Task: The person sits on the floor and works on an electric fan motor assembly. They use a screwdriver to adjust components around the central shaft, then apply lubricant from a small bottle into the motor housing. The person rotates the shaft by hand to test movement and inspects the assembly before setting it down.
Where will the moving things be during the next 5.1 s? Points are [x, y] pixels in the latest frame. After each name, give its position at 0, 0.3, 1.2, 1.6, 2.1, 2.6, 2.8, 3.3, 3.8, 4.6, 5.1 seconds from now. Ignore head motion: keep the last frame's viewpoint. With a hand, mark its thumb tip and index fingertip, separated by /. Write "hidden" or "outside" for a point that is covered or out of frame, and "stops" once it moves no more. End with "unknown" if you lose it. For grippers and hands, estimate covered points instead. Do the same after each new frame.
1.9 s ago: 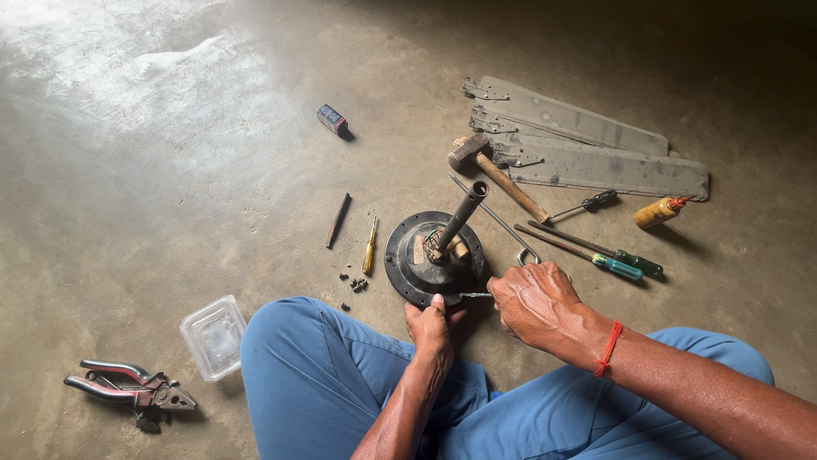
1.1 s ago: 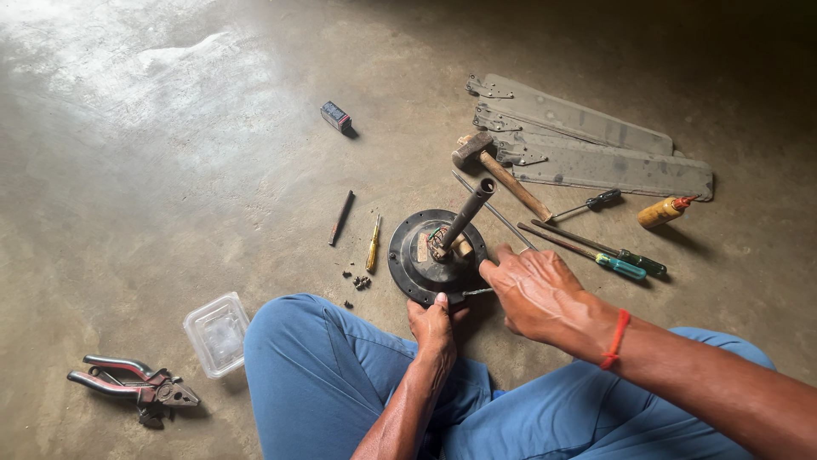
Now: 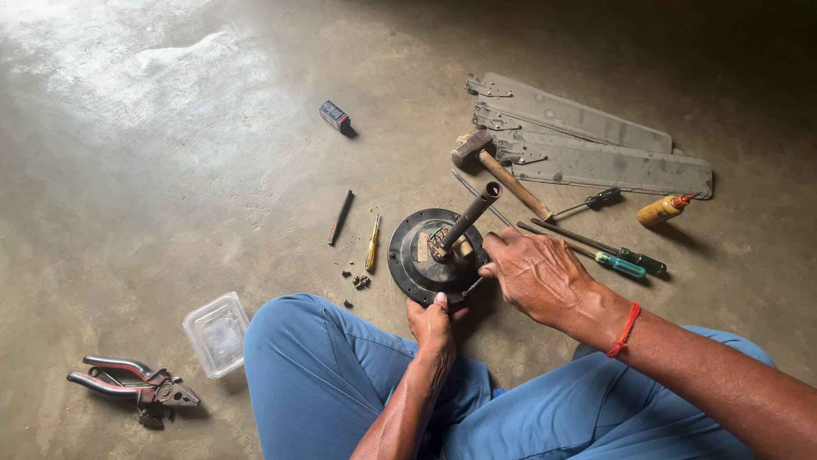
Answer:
right hand: [492, 273]/[499, 256] [497, 274]/[503, 259] [492, 276]/[485, 257] [496, 280]/[488, 262] [490, 283]/[490, 252] [501, 281]/[500, 268] [503, 288]/[495, 271] [499, 292]/[510, 288] [497, 293]/[504, 283] [492, 296]/[505, 273] [500, 286]/[503, 282]

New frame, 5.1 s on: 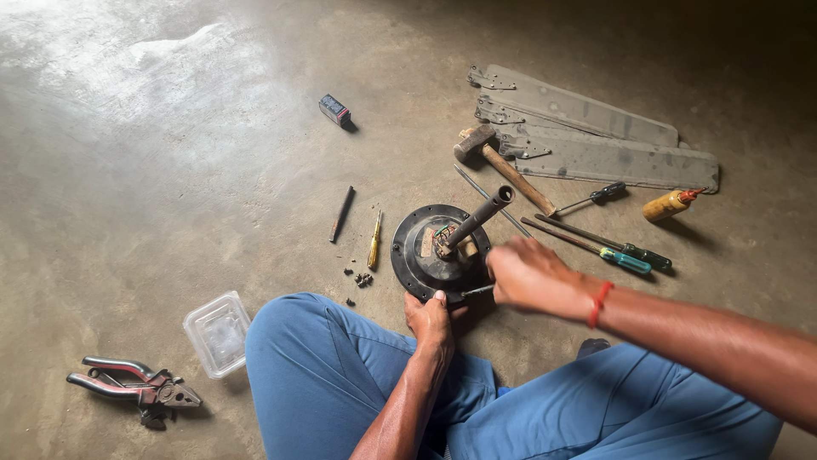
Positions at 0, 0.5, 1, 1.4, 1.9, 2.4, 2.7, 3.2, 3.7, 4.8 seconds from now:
thin black-handled screwdriver: [489, 287] [473, 292] [475, 293] [485, 291] [469, 296] [463, 296] [468, 294] [475, 296] [478, 295] [529, 253]
left hand: [440, 295]/[426, 280] [437, 286]/[425, 287] [435, 287]/[422, 278] [436, 286]/[425, 278] [435, 283]/[415, 273] stops
right hand: [502, 281]/[505, 276] [504, 293]/[504, 289] [499, 293]/[499, 290] [496, 288]/[500, 280] [499, 300]/[504, 295] [490, 295]/[496, 295] [496, 295]/[496, 290] [498, 296]/[495, 292] [498, 297]/[495, 290] [540, 263]/[539, 251]

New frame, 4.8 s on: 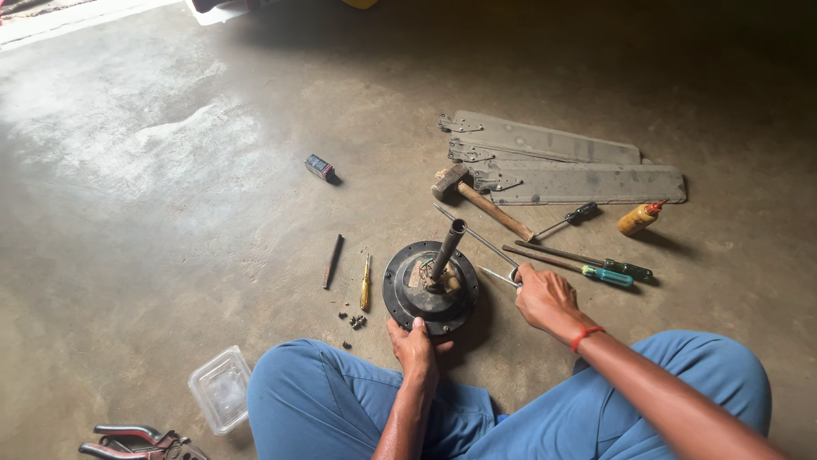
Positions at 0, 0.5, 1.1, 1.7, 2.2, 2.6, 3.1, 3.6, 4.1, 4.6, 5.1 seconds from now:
black fan motor with shaft: [431, 284] [442, 282] [462, 274] [483, 276] [492, 258] [504, 267] [472, 278] [490, 292] [478, 289] [466, 288] [466, 288]
thin black-handled screwdriver: [509, 281] [507, 282] [531, 293] stops
left hand: [418, 319]/[408, 312] [435, 321]/[391, 300] [498, 217]/[495, 230] [512, 191]/[510, 214] [504, 167]/[505, 191] [528, 156]/[520, 194] [557, 156]/[549, 194] [545, 158]/[546, 187] [519, 159]/[517, 189] [498, 160]/[498, 187] [494, 158]/[497, 187]
right hand: [523, 290]/[521, 277] [517, 294]/[521, 283] [478, 276]/[476, 274] [489, 253]/[488, 263] [471, 384]/[455, 369] [504, 332]/[493, 327] [500, 329]/[491, 329] [497, 340]/[485, 337] [495, 343]/[483, 338] [490, 340]/[478, 336] [487, 341]/[476, 338]

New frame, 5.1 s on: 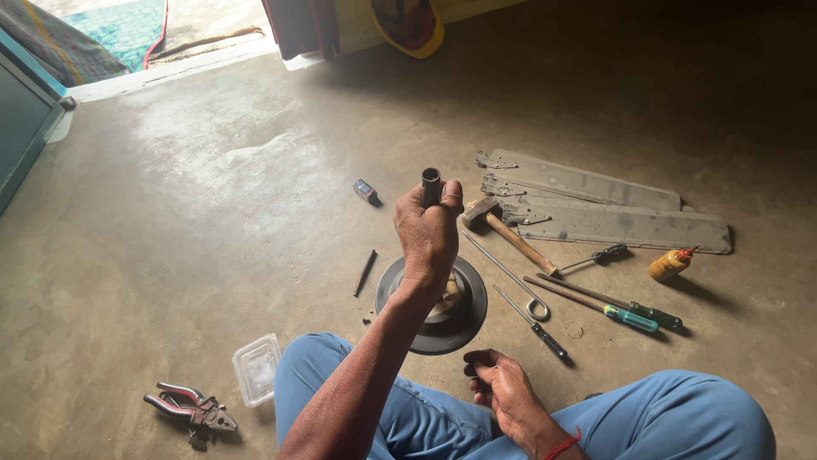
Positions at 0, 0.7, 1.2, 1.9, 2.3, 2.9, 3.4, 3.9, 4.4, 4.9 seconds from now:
black fan motor with shaft: [434, 298] [440, 296] [430, 303] [430, 302] [429, 306] [430, 307] [422, 305] [418, 304] [414, 278] [417, 286]
left hand: [454, 180]/[460, 207] [456, 178]/[459, 207] [450, 184]/[452, 211] [444, 193]/[443, 221] [419, 191]/[427, 208] [373, 224]/[380, 235] [349, 240]/[359, 252] [358, 236]/[367, 247] [356, 234]/[367, 246] [395, 227]/[400, 237]
right hand: [476, 364]/[467, 360] [446, 343]/[444, 343] [449, 344]/[443, 347] [450, 345]/[448, 349] [469, 333]/[465, 343] [475, 304]/[481, 304] [458, 290]/[461, 289] [453, 289]/[454, 287] [452, 275]/[448, 260] [449, 283]/[442, 276]

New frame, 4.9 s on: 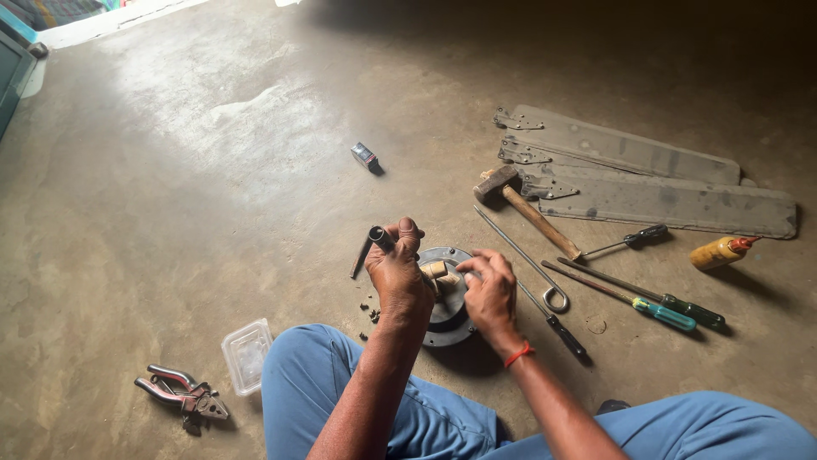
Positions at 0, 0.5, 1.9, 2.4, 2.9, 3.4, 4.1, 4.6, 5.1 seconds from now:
black fan motor with shaft: [431, 294] [439, 298] [459, 285] [459, 285] [459, 285] [459, 285] [445, 299] [444, 295] [425, 287]
yellow oil bottle with red nozzle: [720, 253] [720, 253] [720, 253] [707, 236] [645, 221] [531, 271] [503, 305] [499, 296] [498, 290]
left hand: [405, 221]/[412, 231] [409, 220]/[412, 229] [645, 267]/[712, 229] [659, 280]/[712, 237] [642, 287]/[672, 231] [446, 264]/[437, 212] [464, 266]/[455, 249] [466, 256]/[442, 249] [394, 248]/[407, 246]
right hand: [469, 276]/[461, 269] [479, 293]/[464, 292] [672, 242]/[718, 250] [674, 234]/[703, 240] [630, 222]/[639, 222] [509, 284]/[527, 262] [489, 323]/[505, 292] [482, 315]/[498, 284] [482, 311]/[498, 275]

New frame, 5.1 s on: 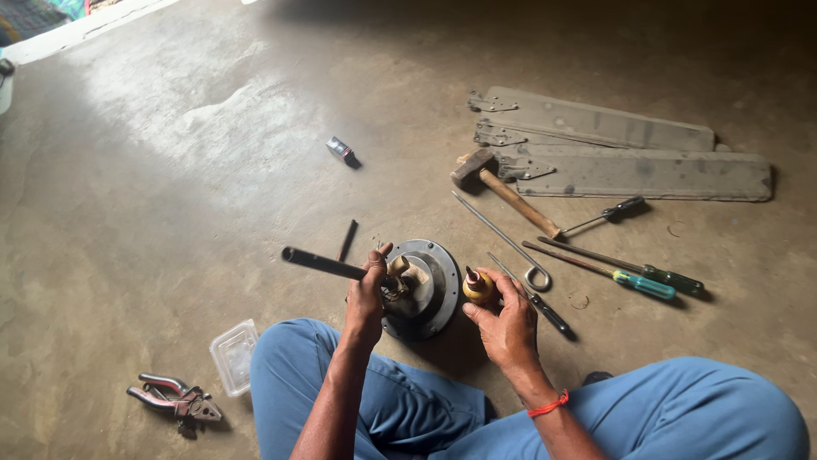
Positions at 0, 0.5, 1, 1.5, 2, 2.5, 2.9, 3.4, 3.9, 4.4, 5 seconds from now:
yellow oil bottle with red nozzle: [477, 287] [444, 271] [440, 279] [443, 284] [438, 281] [435, 281] [431, 279] [422, 279] stops
left hand: [372, 252]/[388, 247] [352, 270]/[373, 256] [350, 274]/[364, 257] [347, 274]/[363, 260] [347, 275]/[363, 259] [348, 275]/[374, 260] stops
right hand: [467, 308]/[480, 271] [446, 293]/[450, 250] [456, 295]/[441, 259] [460, 301]/[446, 265] [448, 300]/[437, 260] [447, 296]/[436, 263] [443, 291]/[431, 261] [437, 291]/[426, 264] [433, 289]/[423, 263] stops

